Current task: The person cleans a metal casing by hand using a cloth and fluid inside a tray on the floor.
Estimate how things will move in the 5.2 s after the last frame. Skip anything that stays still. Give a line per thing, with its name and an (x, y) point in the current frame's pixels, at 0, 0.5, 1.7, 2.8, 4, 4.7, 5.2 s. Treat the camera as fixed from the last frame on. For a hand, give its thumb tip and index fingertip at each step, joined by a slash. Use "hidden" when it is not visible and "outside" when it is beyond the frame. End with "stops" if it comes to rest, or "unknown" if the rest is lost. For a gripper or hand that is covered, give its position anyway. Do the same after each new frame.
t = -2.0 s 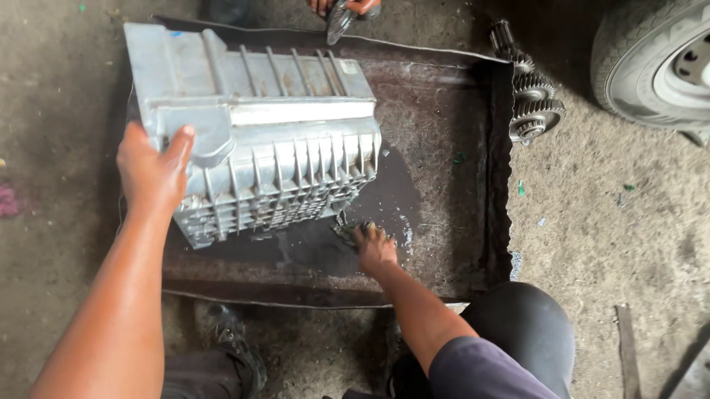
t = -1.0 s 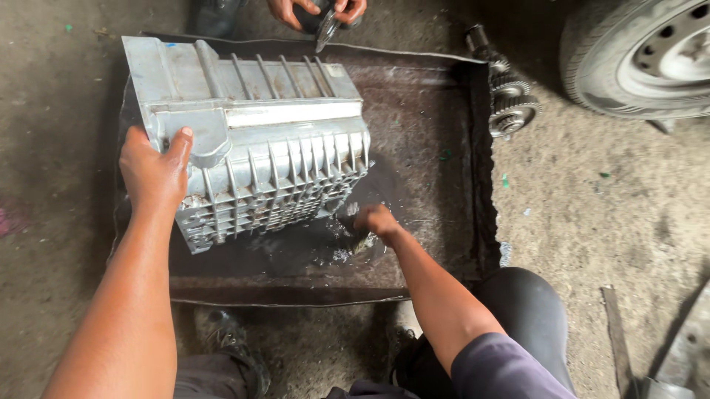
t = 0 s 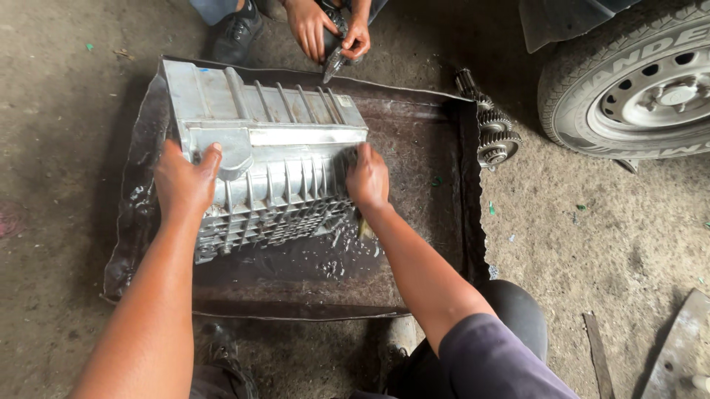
dirty greenish cloth rag: (351, 177) (357, 220) (350, 195) (351, 216) (353, 198) (349, 210) (354, 203)
right hand: (356, 163)/(357, 149) (358, 196)/(352, 184) (356, 191)/(356, 178) (358, 184)/(360, 179) (361, 171)/(361, 162) (360, 191)/(358, 181) (362, 172)/(361, 166)

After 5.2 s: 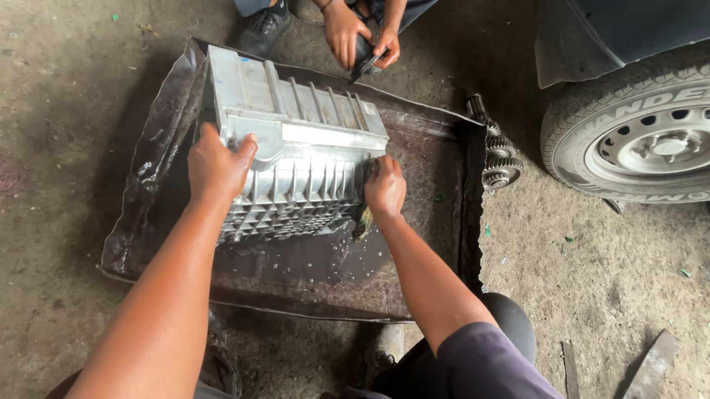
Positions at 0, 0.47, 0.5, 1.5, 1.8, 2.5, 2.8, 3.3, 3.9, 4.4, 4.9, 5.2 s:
dirty greenish cloth rag: (364, 202) (356, 223) (355, 224) (360, 200) (357, 205) (367, 199) (366, 209) (368, 201) (366, 207) (369, 201) (378, 184) (381, 183)
right hand: (375, 173)/(375, 166) (367, 209)/(370, 200) (368, 207)/(371, 199) (372, 184)/(371, 173) (370, 193)/(368, 186) (377, 193)/(378, 181) (377, 186)/(375, 177) (376, 183)/(381, 175) (378, 193)/(381, 188) (385, 185)/(388, 179) (385, 178)/(389, 172) (359, 144)/(362, 142)

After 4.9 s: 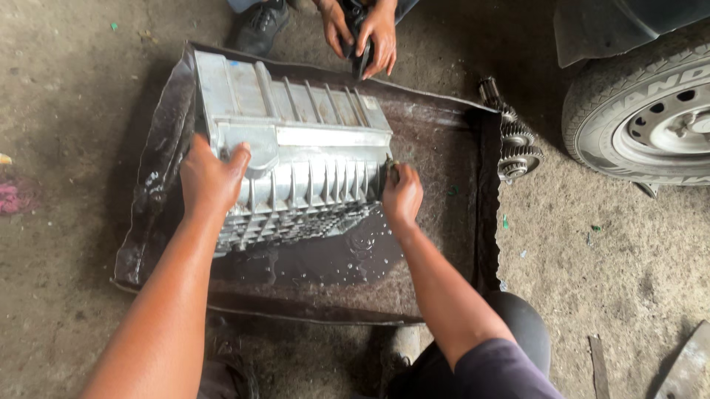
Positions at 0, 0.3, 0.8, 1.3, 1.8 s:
dirty greenish cloth rag: (384, 180) (387, 178) (387, 156) (358, 148) (322, 150)
right hand: (391, 172)/(395, 166) (362, 139)/(365, 136) (341, 149)/(340, 144) (301, 150)/(292, 141) (337, 148)/(381, 123)

